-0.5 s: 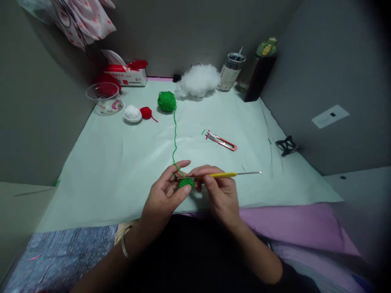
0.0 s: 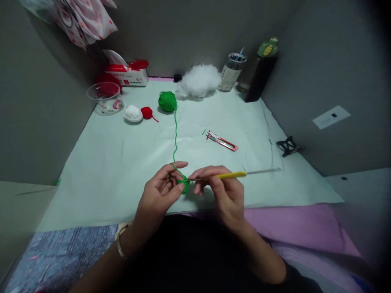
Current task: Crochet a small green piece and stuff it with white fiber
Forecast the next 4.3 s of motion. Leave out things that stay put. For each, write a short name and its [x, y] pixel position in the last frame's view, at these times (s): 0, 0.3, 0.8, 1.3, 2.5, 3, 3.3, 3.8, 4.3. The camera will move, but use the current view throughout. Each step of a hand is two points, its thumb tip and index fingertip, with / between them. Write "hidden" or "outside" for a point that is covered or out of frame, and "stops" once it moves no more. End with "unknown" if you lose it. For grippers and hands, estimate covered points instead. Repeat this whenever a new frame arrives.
yellow-handled crochet hook: [232, 175] [210, 214] [215, 200] [225, 175] [227, 179] [225, 174] [226, 167] [214, 212] [207, 213]
right hand: [210, 175]/[198, 176] [193, 192]/[181, 186] [193, 187]/[185, 177] [203, 173]/[195, 173] [202, 176]/[193, 174] [206, 173]/[197, 172] [211, 168]/[201, 172] [195, 191]/[186, 184] [194, 191]/[185, 182]

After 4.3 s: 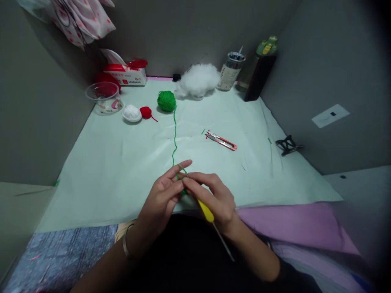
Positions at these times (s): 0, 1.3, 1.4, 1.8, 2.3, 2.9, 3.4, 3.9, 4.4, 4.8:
yellow-handled crochet hook: [207, 212] [225, 204] [202, 218] [224, 184] [227, 176] [227, 194] [226, 179] [232, 170] [228, 168] [202, 215]
left hand: [190, 179]/[191, 161] [189, 182]/[184, 163] [190, 182]/[185, 159] [191, 181]/[189, 160] [186, 177]/[186, 163] [186, 180]/[182, 161] [189, 180]/[190, 163] [184, 175]/[186, 163] [186, 179]/[186, 165] [188, 180]/[182, 158]
right hand: [194, 190]/[184, 182] [198, 192]/[186, 186] [190, 196]/[178, 190] [201, 179]/[191, 177] [206, 175]/[197, 174] [199, 186]/[188, 181] [204, 176]/[194, 175] [213, 169]/[202, 169] [210, 169]/[200, 174] [189, 192]/[177, 186]

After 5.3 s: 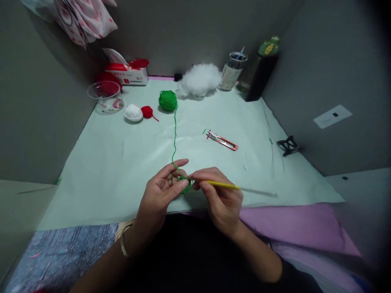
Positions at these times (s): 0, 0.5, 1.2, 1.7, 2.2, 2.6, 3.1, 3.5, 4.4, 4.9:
yellow-handled crochet hook: [225, 185] [223, 177] [208, 211] [228, 180] [222, 175] [228, 166] [215, 213] [226, 184] [226, 166] [224, 198]
right hand: [198, 182]/[189, 177] [204, 174]/[196, 174] [191, 191]/[182, 184] [200, 179]/[191, 175] [203, 172]/[194, 172] [213, 167]/[203, 173] [196, 191]/[186, 185] [200, 181]/[190, 177] [211, 167]/[202, 170] [197, 190]/[187, 184]

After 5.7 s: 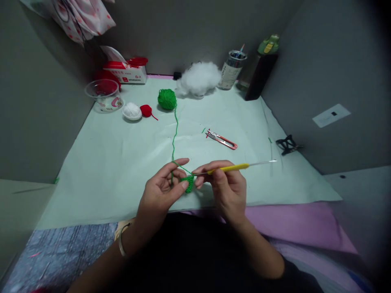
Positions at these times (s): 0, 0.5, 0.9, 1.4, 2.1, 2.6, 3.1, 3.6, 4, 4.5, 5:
yellow-handled crochet hook: [233, 168] [237, 170] [232, 169] [236, 172] [230, 189] [216, 207] [218, 183] [212, 169] [211, 175] [223, 211] [225, 224]
small green crochet piece: [188, 183] [186, 180] [187, 185] [186, 182] [182, 178] [179, 173] [181, 172] [180, 175] [179, 177] [183, 179] [199, 181]
left hand: [189, 179]/[188, 160] [187, 180]/[186, 164] [188, 182]/[188, 164] [187, 180]/[186, 164] [183, 179]/[185, 167] [178, 175]/[183, 165] [182, 171]/[182, 161] [181, 177]/[184, 169] [180, 177]/[183, 172] [183, 180]/[181, 166] [201, 182]/[197, 159]
right hand: [214, 169]/[204, 170] [216, 171]/[204, 172] [213, 171]/[203, 172] [214, 173]/[203, 174] [204, 185]/[194, 179] [193, 191]/[183, 183] [195, 178]/[186, 173] [196, 169]/[188, 173] [194, 174]/[186, 180] [198, 196]/[187, 193] [200, 196]/[198, 189]

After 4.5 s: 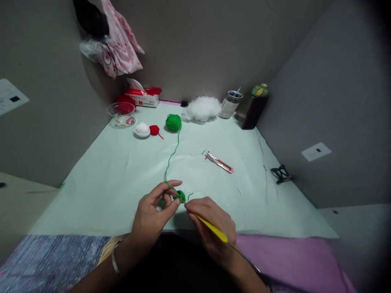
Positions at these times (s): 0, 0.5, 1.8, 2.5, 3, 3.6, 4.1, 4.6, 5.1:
yellow-handled crochet hook: [214, 230] [216, 244] [226, 199] [229, 194] [218, 191] [236, 217] [237, 200] [226, 200] [225, 190]
small green crochet piece: [181, 196] [195, 200] [191, 204] [202, 206] [190, 202] [186, 200] [183, 199] [188, 205] [189, 202]
left hand: [180, 197]/[180, 183] [196, 200]/[196, 178] [195, 201]/[195, 176] [201, 211]/[203, 183] [199, 206]/[200, 184] [193, 195]/[197, 181] [191, 194]/[194, 183] [193, 202]/[192, 174] [193, 201]/[193, 179]
right hand: [193, 214]/[183, 209] [195, 215]/[193, 206] [207, 197]/[201, 197] [209, 192]/[205, 191] [206, 190]/[201, 191] [210, 203]/[203, 198] [215, 195]/[209, 195] [205, 197]/[200, 196] [211, 189]/[207, 192]

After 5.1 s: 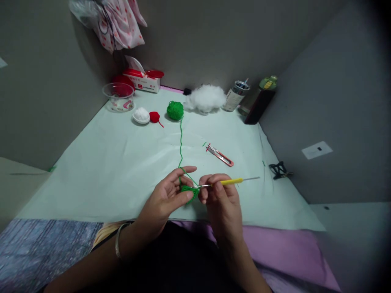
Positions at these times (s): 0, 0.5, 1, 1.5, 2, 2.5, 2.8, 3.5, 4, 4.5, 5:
yellow-handled crochet hook: [230, 181] [239, 190] [235, 208] [231, 214] [212, 223] [230, 188] [232, 184] [231, 211] [237, 193] [233, 186] [236, 197]
small green crochet piece: [191, 192] [187, 191] [183, 189] [188, 193] [187, 192] [193, 196] [190, 195] [187, 192] [190, 197] [189, 195] [186, 193]
left hand: [195, 191]/[195, 169] [193, 190]/[192, 172] [188, 188]/[186, 172] [193, 188]/[193, 170] [197, 190]/[195, 170] [194, 190]/[199, 176] [191, 191]/[195, 179] [190, 194]/[195, 181] [191, 189]/[194, 173] [191, 193]/[194, 178] [190, 191]/[191, 175]
right hand: [215, 180]/[210, 183] [216, 186]/[208, 189] [206, 198]/[197, 196] [205, 198]/[198, 191] [199, 198]/[192, 190] [208, 184]/[202, 184] [216, 182]/[208, 184] [204, 200]/[196, 196] [217, 189]/[209, 190] [214, 183]/[206, 185] [211, 193]/[204, 192]

